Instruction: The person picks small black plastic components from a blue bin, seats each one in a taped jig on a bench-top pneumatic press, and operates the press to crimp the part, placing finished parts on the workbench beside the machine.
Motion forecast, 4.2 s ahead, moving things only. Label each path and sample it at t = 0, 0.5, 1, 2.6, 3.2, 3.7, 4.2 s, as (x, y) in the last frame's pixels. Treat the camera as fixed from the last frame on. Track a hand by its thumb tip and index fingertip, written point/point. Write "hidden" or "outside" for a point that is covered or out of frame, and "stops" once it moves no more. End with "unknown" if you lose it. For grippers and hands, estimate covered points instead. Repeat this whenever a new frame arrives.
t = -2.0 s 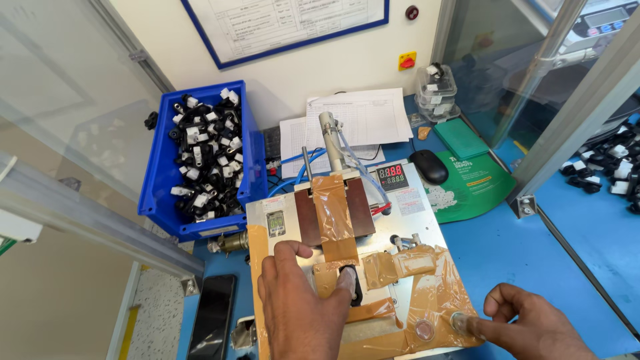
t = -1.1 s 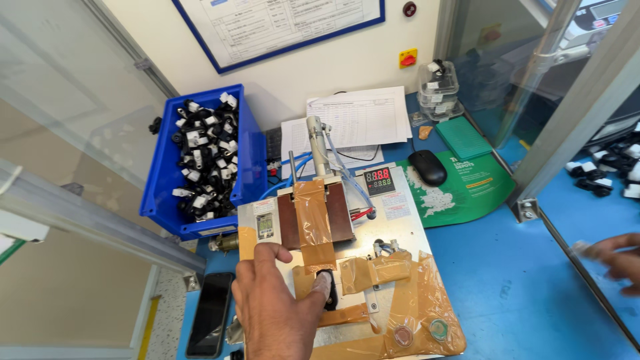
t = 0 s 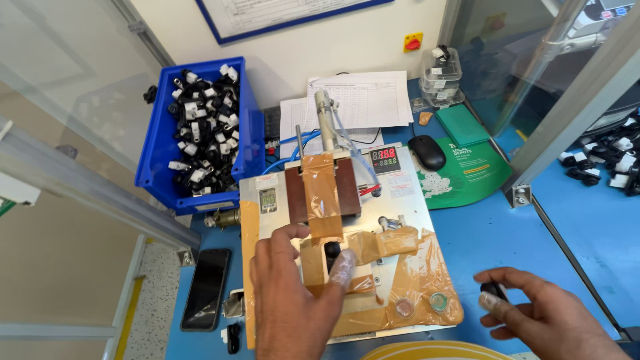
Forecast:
black and white plastic component: (333, 256) (333, 256) (328, 259) (153, 44) hidden hidden hidden
black and white plastic component: (493, 295) (499, 296) (489, 309) (333, 262) stops
left hand: (346, 264)/(304, 231) (314, 280)/(291, 246) (320, 263)/(313, 237) (144, 58)/(151, 52) outside unknown
right hand: (492, 298)/(488, 287) (456, 309)/(493, 296) (483, 304)/(486, 289) (446, 306)/(483, 294) (476, 306)/(491, 310) (463, 299)/(482, 295) (456, 295)/(478, 298)

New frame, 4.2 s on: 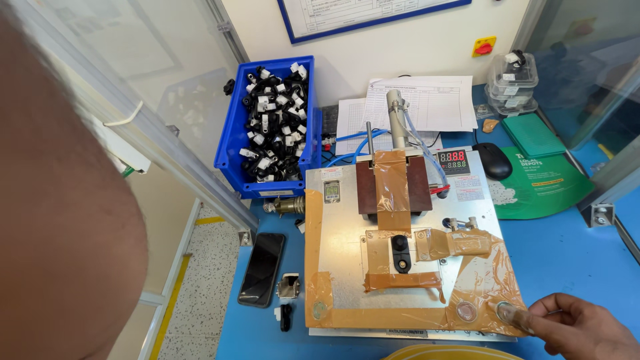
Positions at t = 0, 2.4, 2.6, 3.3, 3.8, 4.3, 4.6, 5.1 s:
black and white plastic component: (401, 253) (382, 265) (380, 267) (394, 261) (405, 259) stops
black and white plastic component: hidden hidden hidden hidden (620, 285) (588, 348) (577, 353) (576, 321)
black and white plastic component: hidden hidden (580, 232) (518, 229) stops
left hand: outside (377, 261)/(347, 259) (373, 261)/(345, 261) (389, 255)/(360, 256) (403, 252)/(380, 240) (403, 255)/(396, 236) (399, 254)/(393, 239) (398, 257)/(389, 247)
right hand: (514, 312)/(539, 319) (613, 262)/outside (633, 270)/outside unknown

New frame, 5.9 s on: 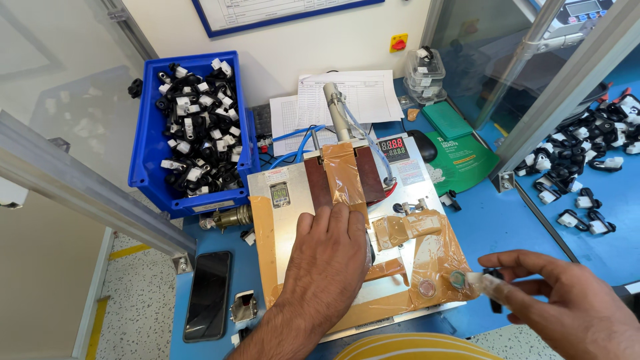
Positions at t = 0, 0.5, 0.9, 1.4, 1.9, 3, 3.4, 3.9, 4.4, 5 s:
black and white plastic component: (371, 250) (301, 247) (235, 245) (166, 62) hidden hidden hidden hidden hidden hidden
black and white plastic component: (493, 288) (411, 263) (363, 246) stops
black and white plastic component: (600, 224) (600, 224) (600, 224) (600, 224) (600, 224) (600, 224) (600, 224) hidden hidden (512, 257)
left hand: (354, 249)/(352, 223) (329, 181)/(329, 176) (227, 237)/(215, 232) (153, 59)/(132, 45) (333, 258)/(319, 241) (373, 236)/(339, 229) (367, 235)/(338, 223) (368, 238)/(342, 222) (370, 237)/(349, 227) (372, 240)/(360, 225)
right hand: (486, 282)/(485, 266) (414, 266)/(422, 252) (354, 242)/(363, 234) (416, 261)/(439, 250) (477, 284)/(493, 298) (462, 282)/(484, 287) (533, 251)/(554, 260) (549, 242)/(565, 245) (555, 226)/(555, 229) (531, 235)/(504, 245)

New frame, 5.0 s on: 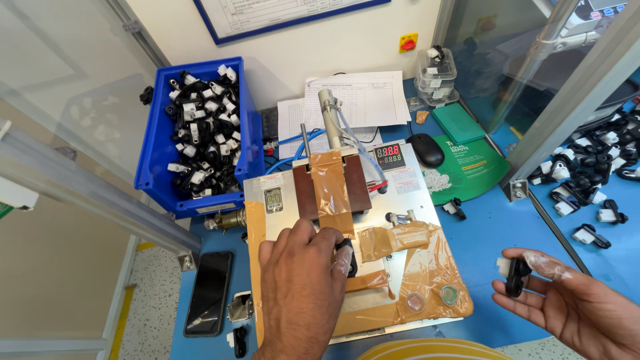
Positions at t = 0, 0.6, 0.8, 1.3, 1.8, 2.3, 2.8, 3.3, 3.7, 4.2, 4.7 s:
black and white plastic component: (347, 258) (353, 260) (353, 259) (357, 263) (136, 105) (195, 166) hidden hidden hidden hidden hidden
black and white plastic component: (514, 274) (498, 285) (508, 272) (437, 312) (367, 259) (364, 257) (359, 259) (359, 259) (355, 263) (349, 262) (349, 262)
left hand: (348, 254)/(337, 238) (343, 259)/(338, 245) (342, 257)/(335, 242) (339, 262)/(337, 237) (91, 135)/(70, 122) (193, 162)/(185, 159) (207, 173)/(200, 186) (308, 278)/(299, 255) (352, 245)/(318, 233) (344, 254)/(311, 253) (351, 246)/(320, 236)
right hand: (533, 252)/(506, 260) (463, 303)/(492, 285) (483, 269)/(492, 261) (435, 312)/(444, 297) (361, 259)/(377, 255) (338, 254)/(354, 244) (475, 313)/(501, 313) (478, 292)/(493, 303) (467, 296)/(485, 302) (459, 299)/(490, 292) (496, 238)/(503, 241)

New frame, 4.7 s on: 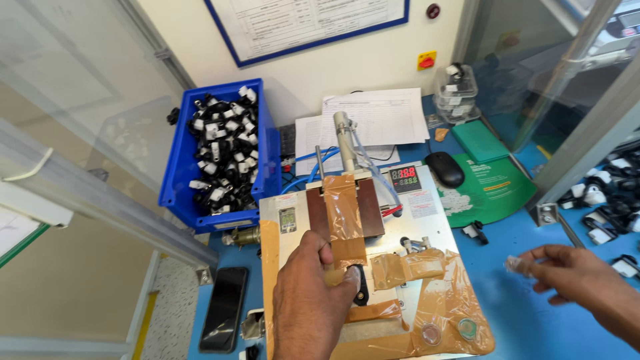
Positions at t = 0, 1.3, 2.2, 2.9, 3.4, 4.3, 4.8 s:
black and white plastic component: (358, 285) (363, 283) (369, 281) (288, 161) (282, 254) hidden hidden
black and white plastic component: (475, 232) (513, 333) (528, 331) (366, 295) (348, 286) (356, 285) (360, 286)
left hand: (357, 272)/(326, 260) (357, 276)/(344, 261) (352, 289)/(345, 261) (238, 174)/(222, 162) (254, 251)/(248, 243) (315, 302)/(311, 271) (362, 269)/(330, 256)
right hand: (521, 264)/(529, 267) (495, 341)/(512, 331) (518, 316)/(526, 306) (380, 296)/(392, 285) (355, 280)/(364, 271) (501, 326)/(524, 341) (485, 329)/(510, 334)

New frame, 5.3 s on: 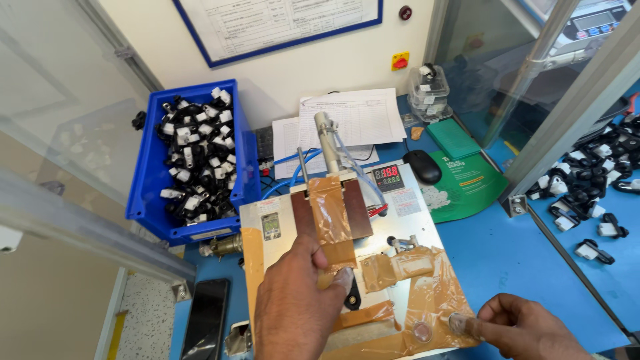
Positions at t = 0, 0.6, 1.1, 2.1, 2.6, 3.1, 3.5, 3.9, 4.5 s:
black and white plastic component: (350, 290) (347, 289) (348, 288) (351, 286) (353, 286) (354, 284) (360, 285) (223, 267) hidden
black and white plastic component: (592, 252) (592, 252) (568, 268) (505, 311) (508, 313) (490, 324) (414, 322) (313, 301) (311, 311)
left hand: (347, 273)/(318, 267) (348, 278)/(312, 277) (346, 278)/(317, 267) (350, 293)/(326, 278) (346, 301)/(328, 285) (351, 295)/(340, 268) (354, 287)/(347, 275) (203, 273)/(192, 254) (201, 130)/(195, 129)
right hand: (465, 324)/(490, 327) (556, 274)/(571, 282) (559, 244)/(568, 241) (475, 321)/(490, 305) (477, 318)/(501, 303) (500, 316)/(503, 295) (441, 318)/(449, 302) (348, 283)/(359, 271) (347, 286)/(357, 264)

